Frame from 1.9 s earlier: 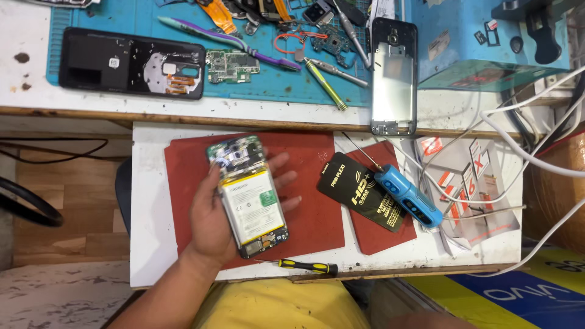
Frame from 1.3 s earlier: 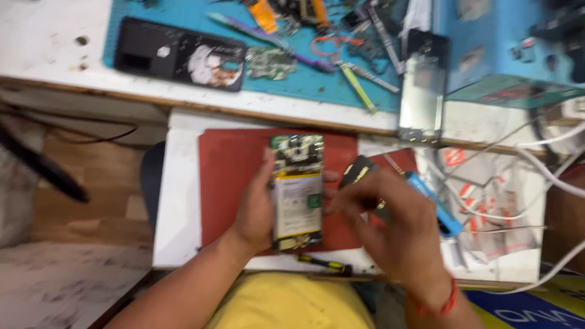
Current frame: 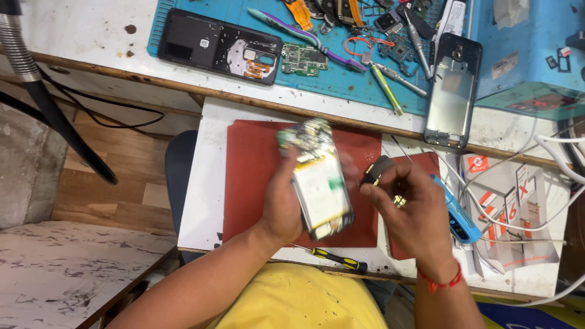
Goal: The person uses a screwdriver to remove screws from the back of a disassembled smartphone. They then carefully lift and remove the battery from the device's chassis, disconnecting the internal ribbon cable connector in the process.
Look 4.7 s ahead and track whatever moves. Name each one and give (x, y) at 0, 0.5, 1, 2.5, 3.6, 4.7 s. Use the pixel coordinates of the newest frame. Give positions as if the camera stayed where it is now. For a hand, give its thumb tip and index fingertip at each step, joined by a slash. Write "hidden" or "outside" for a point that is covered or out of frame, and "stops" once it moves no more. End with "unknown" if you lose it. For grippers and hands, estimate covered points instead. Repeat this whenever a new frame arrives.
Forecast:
opened smartphone with exposed battery: (316, 178) (303, 166) (306, 179) (306, 179) (306, 179) (366, 188)
yellow and black screwdriver: (332, 257) (332, 257) (332, 257) (419, 199) (409, 203) (408, 156)
left hand: (285, 147)/(329, 141) (295, 159)/(309, 137) (270, 204)/(254, 173) (326, 203)/(344, 185) (325, 207)/(323, 152) (367, 191)/(367, 175)
right hand: (360, 193)/(372, 184) (333, 217)/(355, 176) (361, 210)/(370, 186) (431, 216)/(435, 205) (408, 209)/(412, 200) (396, 199)/(399, 185)

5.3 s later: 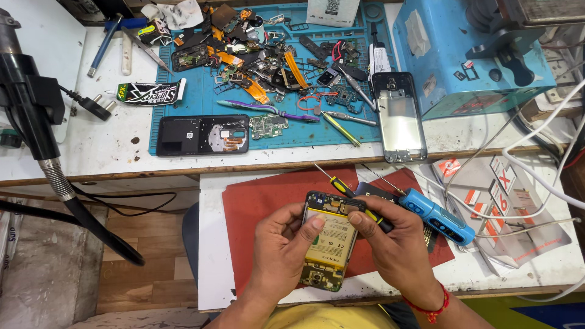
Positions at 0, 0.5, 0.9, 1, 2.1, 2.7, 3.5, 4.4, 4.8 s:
opened smartphone with exposed battery: (328, 241) (313, 232) (285, 206) (277, 206) (295, 235) (298, 237) (299, 233) (299, 219) (291, 218)
yellow and black screwdriver: (353, 196) (370, 215) hidden hidden (356, 221) (359, 224) (360, 221) (392, 231) (407, 222)
left hand: (319, 221)/(324, 212) (299, 246)/(296, 224) (242, 214)/(264, 184) (241, 219)/(276, 176) (271, 207)/(319, 212) (275, 208)/(317, 212) (279, 205)/(319, 208) (293, 213)/(289, 199) (269, 234)/(244, 205)
right hand: (351, 218)/(347, 205) (359, 228)/(362, 217) (341, 249)/(340, 250) (328, 260)/(325, 263) (329, 260)/(333, 245) (329, 261)/(335, 247) (333, 259)/(337, 246) (397, 237)/(397, 226) (409, 231)/(421, 221)

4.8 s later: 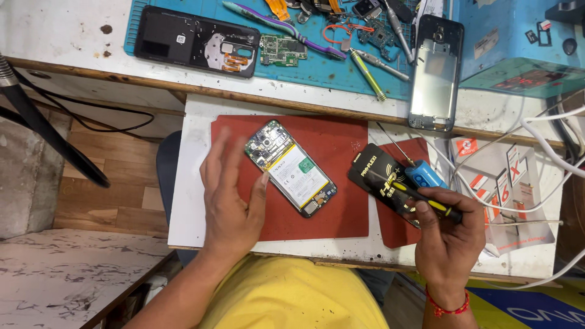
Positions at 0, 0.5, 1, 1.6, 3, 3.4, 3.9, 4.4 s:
yellow and black screwdriver: (416, 195) (395, 196) hidden hidden (378, 154) (376, 147) (380, 146) (386, 184)
left hand: (266, 179)/(244, 140) (290, 198)/(264, 146) (288, 198)/(260, 146) (288, 197)/(259, 145) (286, 198)/(263, 153) (287, 195)/(269, 155) (305, 204)/(298, 182) (326, 205)/(330, 185)
right hand: (420, 204)/(437, 197) (384, 192)/(396, 187) (376, 155)/(368, 145) (317, 168)/(326, 157) (323, 208)/(337, 155) (370, 171)/(376, 153) (379, 160)/(388, 139) (387, 187)/(431, 179)

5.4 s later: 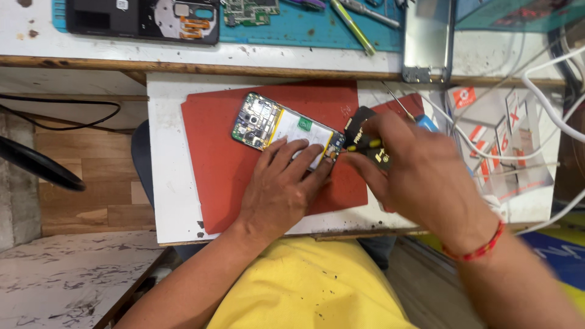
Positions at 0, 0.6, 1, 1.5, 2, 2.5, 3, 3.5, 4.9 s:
yellow and black screwdriver: (364, 145) (364, 143) (364, 145) (359, 139) (361, 141) (368, 134) (393, 139) (430, 180) (415, 182)
left hand: (321, 180)/(329, 159) (323, 180)/(327, 164) (320, 178)/(328, 163) (324, 178)/(327, 161) (333, 172)/(332, 152) (338, 166)/(336, 143) (338, 160)/(337, 152) (338, 159)/(336, 151) (337, 158)/(329, 149)
right hand: (362, 151)/(373, 135) (362, 146)/(378, 141) (356, 156)/(358, 140) (355, 146)/(365, 123) (355, 145)/(364, 125) (358, 140)/(368, 122) (388, 142)/(399, 126) (433, 181)/(451, 175) (416, 185)/(435, 182)

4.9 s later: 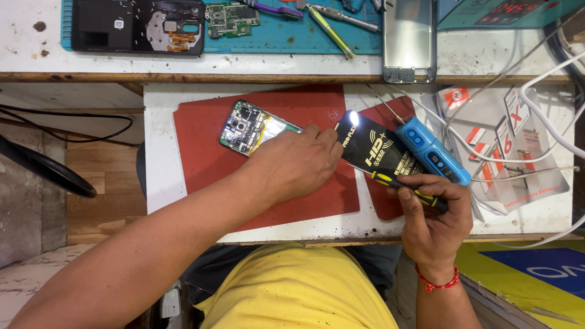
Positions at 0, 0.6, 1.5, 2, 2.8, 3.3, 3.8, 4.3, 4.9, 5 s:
yellow and black screwdriver: (404, 188) (405, 188) (375, 156) (371, 156) (350, 126) (360, 136) (391, 141) (398, 158) stops
left hand: (325, 164)/(318, 155) (323, 153)/(324, 136) (323, 169)/(319, 150) (324, 170)/(318, 151) (323, 168)/(319, 149) (320, 163)/(319, 147) (326, 151)/(324, 145) (331, 146)/(326, 137) (322, 149)/(323, 135) (322, 138)/(319, 138)
right hand: (407, 191)/(427, 188) (408, 190)/(428, 186) (370, 153)/(393, 148) (366, 154)/(389, 150) (340, 139)/(350, 116) (369, 142)/(363, 127) (400, 152)/(404, 134) (405, 166)/(415, 152) (401, 169)/(417, 156) (401, 165)/(421, 152)

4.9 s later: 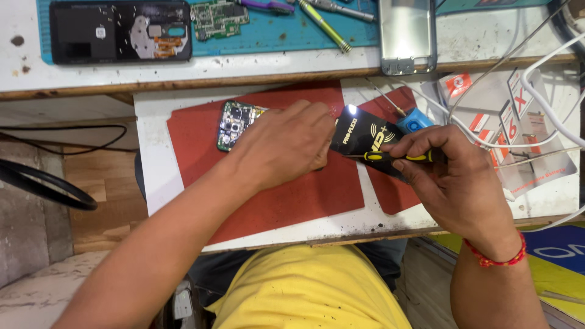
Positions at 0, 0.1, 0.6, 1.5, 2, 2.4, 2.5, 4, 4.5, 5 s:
yellow and black screwdriver: (395, 157) (393, 153) (419, 124) (475, 63) (479, 64) hidden hidden (369, 152) (348, 163) (332, 154)
black phone frame with silver inner panel: (408, 29) (408, 29) (408, 29) (430, 2) (433, 4) (417, 10) (408, 8) (394, 16) stops
left hand: (319, 150)/(319, 135) (318, 139)/(314, 139) (325, 132)/(323, 140) (380, 30)/(379, 12) (367, 34)/(372, 28) (342, 112)/(340, 99) (322, 145)/(319, 136) (290, 188)/(305, 167) (289, 188)/(306, 163) (285, 193)/(299, 168)
right hand: (400, 165)/(415, 151) (401, 160)/(420, 146) (410, 97)/(433, 74) (438, 44)/(452, 39) (440, 45)/(455, 43) (419, 57)/(431, 51) (411, 54)/(420, 46) (358, 154)/(401, 154) (337, 161)/(372, 162) (339, 163)/(345, 149)

